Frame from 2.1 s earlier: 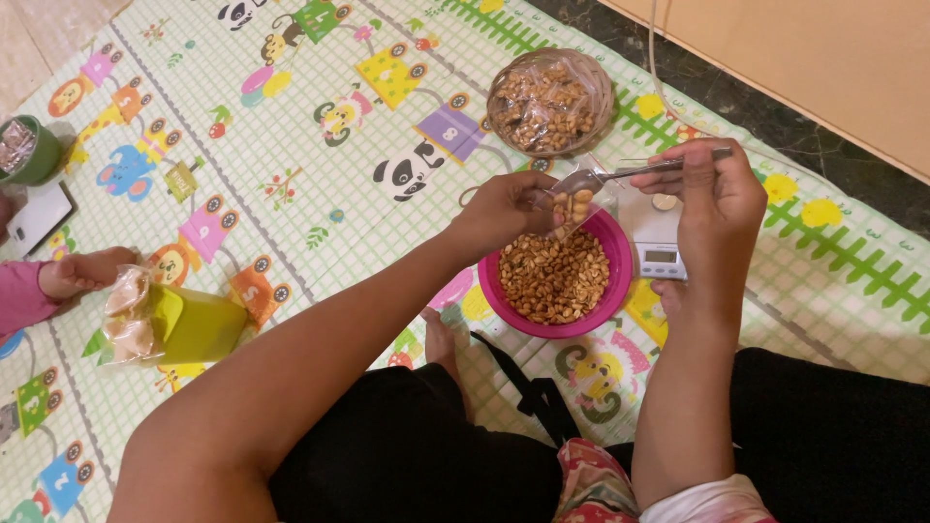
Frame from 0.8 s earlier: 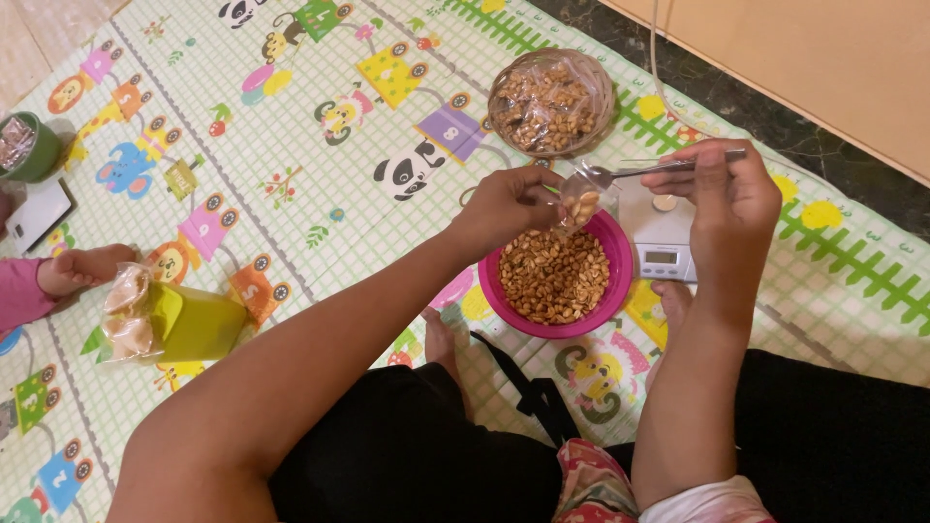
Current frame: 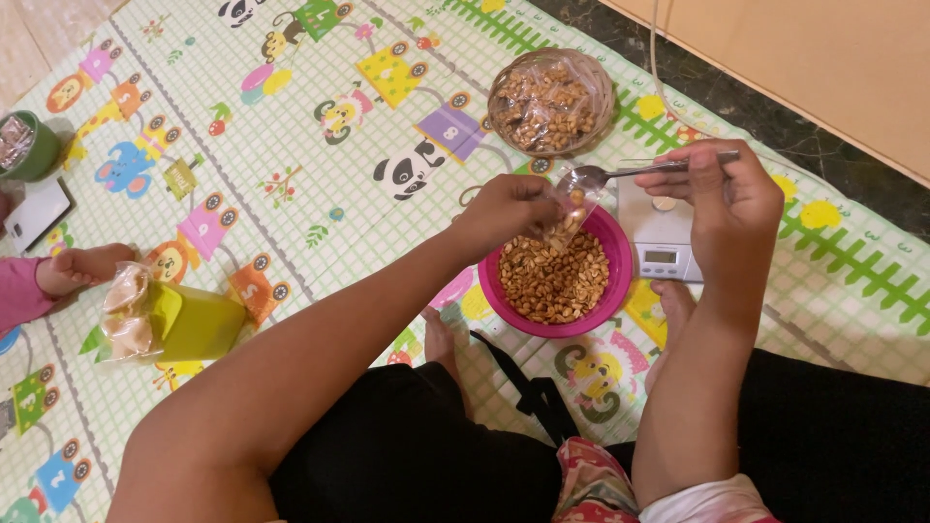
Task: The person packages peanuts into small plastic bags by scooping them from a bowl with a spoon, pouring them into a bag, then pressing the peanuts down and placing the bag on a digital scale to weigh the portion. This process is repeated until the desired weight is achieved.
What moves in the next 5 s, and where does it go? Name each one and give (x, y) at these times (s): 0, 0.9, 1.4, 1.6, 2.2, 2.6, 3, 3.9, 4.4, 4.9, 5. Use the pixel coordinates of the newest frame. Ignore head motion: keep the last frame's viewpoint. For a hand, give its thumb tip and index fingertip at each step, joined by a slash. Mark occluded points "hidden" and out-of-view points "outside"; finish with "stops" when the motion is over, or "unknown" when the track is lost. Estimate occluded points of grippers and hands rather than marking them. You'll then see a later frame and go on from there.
metal spoon: (651, 169) (670, 171) (659, 171) (657, 176) (652, 179) (640, 183) (645, 179) (604, 215) (565, 248) (556, 251) (558, 251)
small clear bag with peanuts: (568, 214) (571, 216) (571, 216) (570, 215) (571, 216) (567, 217) (571, 214) (533, 186) (531, 188) (538, 199) (536, 199)
left hand: (558, 211)/(563, 215) (559, 228)/(571, 201) (553, 226)/(565, 198) (548, 227)/(563, 200) (555, 230)/(563, 196) (549, 224)/(570, 191) (549, 223)/(567, 198) (544, 199)/(524, 169) (551, 203)/(510, 170) (552, 218)/(532, 197) (550, 219)/(533, 199)
right hand: (700, 151)/(683, 157) (732, 146)/(710, 155) (715, 150)/(693, 159) (709, 152)/(690, 161) (702, 151)/(683, 163) (691, 154)/(674, 166) (694, 152)/(674, 165) (643, 195)/(626, 205) (594, 228)/(583, 235) (567, 237)/(560, 246) (574, 234)/(565, 245)

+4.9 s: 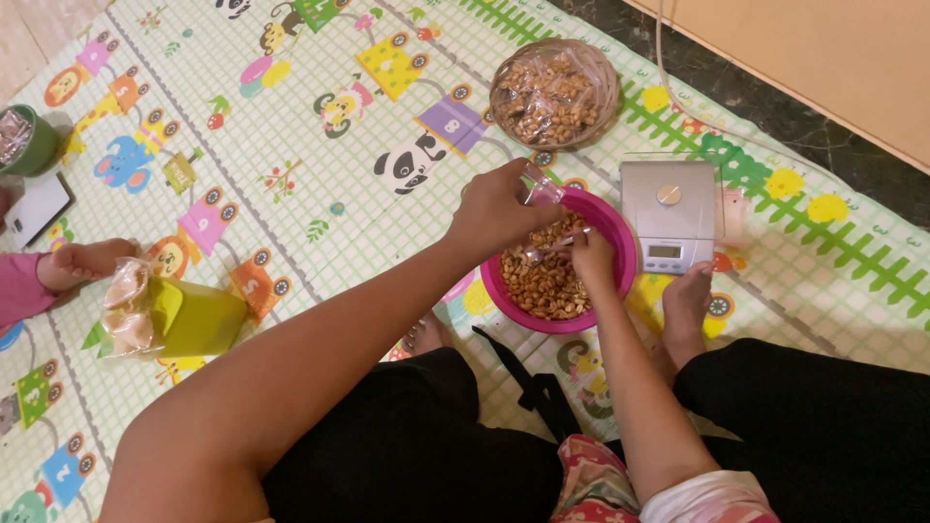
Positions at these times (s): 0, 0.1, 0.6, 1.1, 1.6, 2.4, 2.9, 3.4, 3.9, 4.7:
metal spoon: (558, 244) (560, 244) (617, 182) (648, 178) (627, 184) (642, 184) (603, 224) (558, 264) stops
small clear bag with peanuts: (541, 192) (538, 192) (545, 209) (557, 221) (563, 224) (566, 229) (557, 213) (562, 210) (588, 204) (693, 222)
left hand: (555, 211)/(535, 190) (553, 212)/(535, 192) (551, 230)/(535, 215) (567, 246)/(559, 232) (562, 255)/(583, 214) (559, 231)/(579, 222) (559, 207)/(561, 210) (567, 207)/(568, 208) (580, 200)/(579, 197) (577, 196)/(574, 202)
right hand: (569, 229)/(562, 239) (576, 226)/(567, 238) (654, 163)/(639, 172) (703, 146)/(678, 162) (677, 151)/(648, 170) (688, 154)/(673, 166) (640, 205)/(631, 206) (613, 214)/(606, 217) (606, 200)/(608, 193) (693, 223)/(697, 212)

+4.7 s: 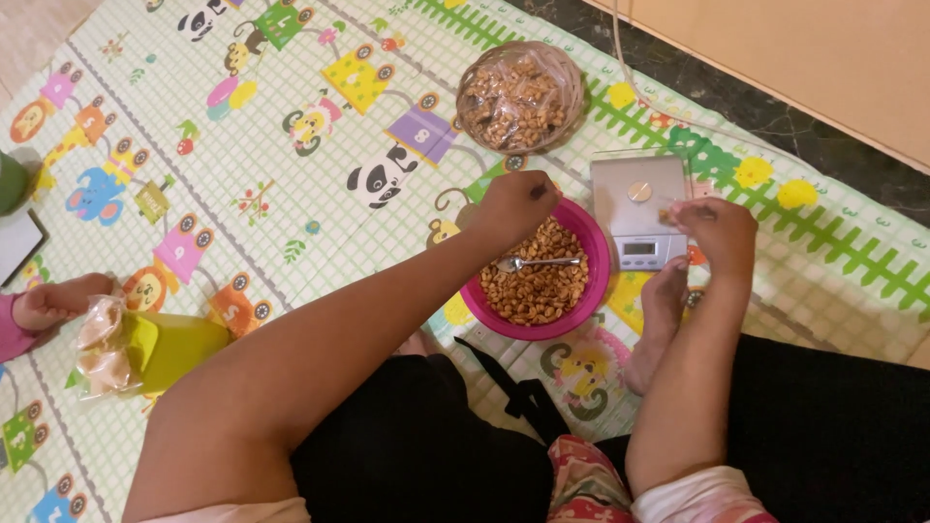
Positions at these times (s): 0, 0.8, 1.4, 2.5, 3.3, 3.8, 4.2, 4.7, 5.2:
small clear bag with peanuts: (668, 214) (642, 200) (642, 200) (642, 200) (644, 203) (621, 224) (562, 202) (556, 198) (555, 189)
left hand: (554, 195)/(552, 201) (551, 212)/(549, 211) (550, 220)/(548, 215) (549, 228)/(548, 221) (545, 232)/(547, 223) (554, 232)/(552, 217) (564, 218)/(567, 182) (553, 203)/(562, 177) (560, 193)/(557, 165)
right hand: (672, 214)/(676, 203) (747, 243)/(740, 244) (742, 252)/(744, 249) (725, 226)/(740, 222) (635, 239)/(632, 234) (626, 205)/(626, 183) (572, 203)/(577, 167) (566, 206)/(571, 179) (574, 192)/(574, 177)

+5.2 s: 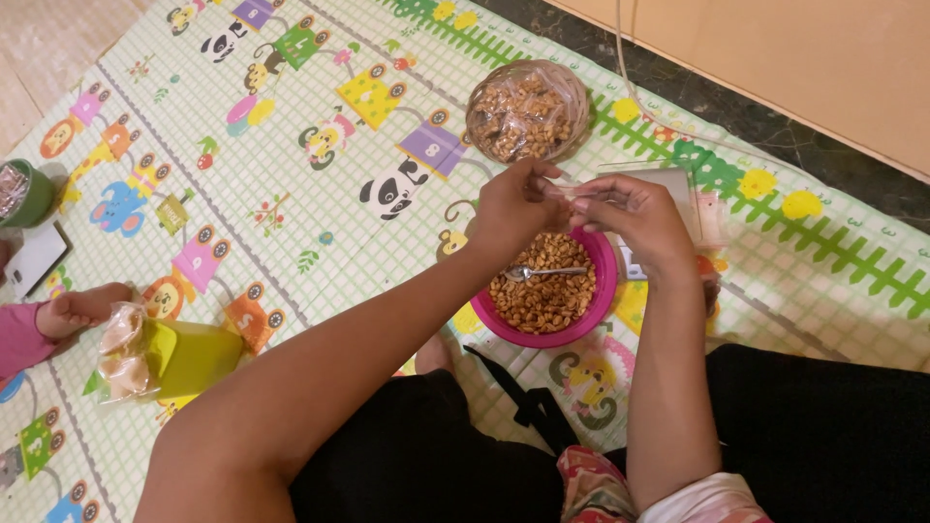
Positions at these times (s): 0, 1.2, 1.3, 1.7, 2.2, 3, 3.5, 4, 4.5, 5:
small clear bag with peanuts: (561, 200) (562, 195) (562, 195) (572, 202) (580, 195) (559, 205) (574, 191) (583, 184) (582, 185) (574, 183)
left hand: (566, 208)/(563, 181) (557, 191)/(564, 173) (556, 193)/(564, 173) (562, 197)/(565, 169) (576, 188)/(567, 144) (551, 187)/(539, 155) (563, 209)/(554, 167) (570, 213)/(561, 184) (561, 218)/(562, 185) (558, 217)/(554, 188)
right hand: (579, 207)/(580, 193) (580, 187)/(581, 192) (582, 185)/(580, 192) (574, 186)/(572, 192) (606, 171)/(602, 181) (576, 215)/(583, 172) (574, 219)/(581, 186) (577, 210)/(591, 180) (573, 211)/(587, 175) (576, 202)/(581, 179)

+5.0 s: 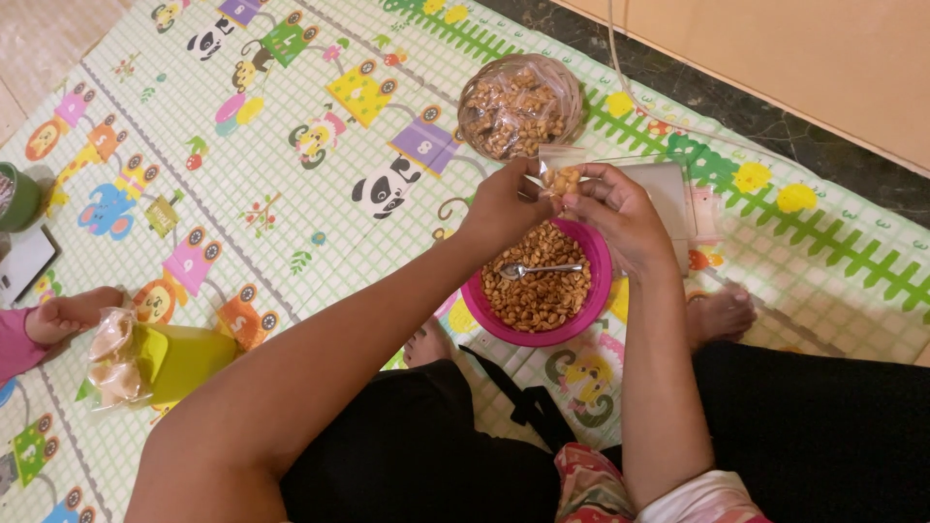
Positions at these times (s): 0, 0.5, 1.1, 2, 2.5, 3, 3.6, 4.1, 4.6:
small clear bag with peanuts: (562, 177) (565, 182) (558, 188) (587, 190) (552, 90) hidden hidden hidden hidden
stack of empty plastic bags: (702, 214) (702, 214) (702, 214) (702, 214) (702, 214) (702, 214) (719, 212) (741, 209) (651, 143)
right hand: (569, 195)/(573, 171) (562, 199)/(573, 174) (571, 197)/(572, 189) (601, 186)/(599, 183) (562, 90)/(569, 88) (761, 195)/(779, 216) (719, 237)/(745, 234) (774, 211)/(782, 216) (666, 144)/(665, 139)

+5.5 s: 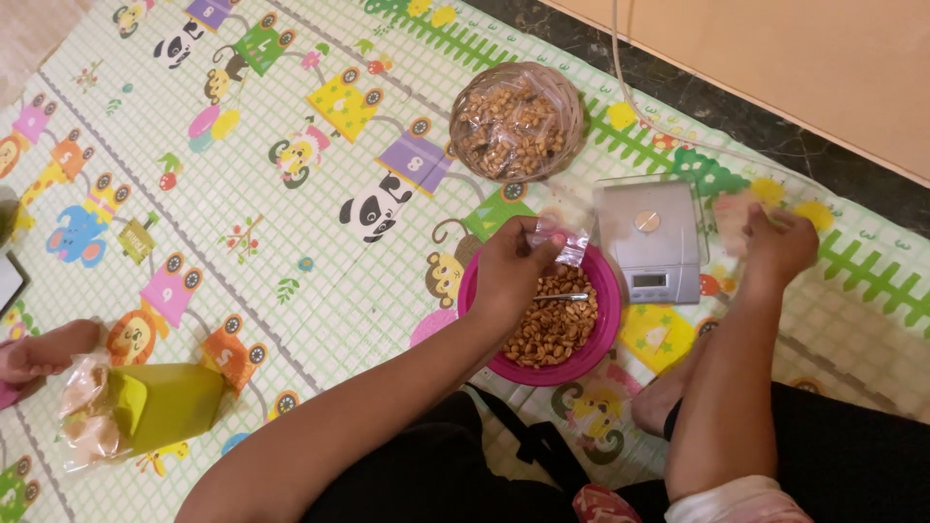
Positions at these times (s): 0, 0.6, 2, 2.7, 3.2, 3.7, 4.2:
small empty clear bag: (561, 241) (536, 239) (535, 240) (532, 238) (528, 233) (557, 225) (562, 234)
left hand: (561, 236)/(555, 228) (536, 248)/(524, 238) (528, 252)/(530, 243) (526, 252)/(514, 234) (519, 241)/(510, 232) (528, 243)/(524, 241) (526, 241)/(533, 259)
right hand: (756, 199)/(779, 204) (549, 258)/(549, 235) (538, 263)/(543, 242) (542, 245)/(537, 239) (548, 239)/(549, 228) (598, 227)/(595, 214) (603, 237)/(596, 218)

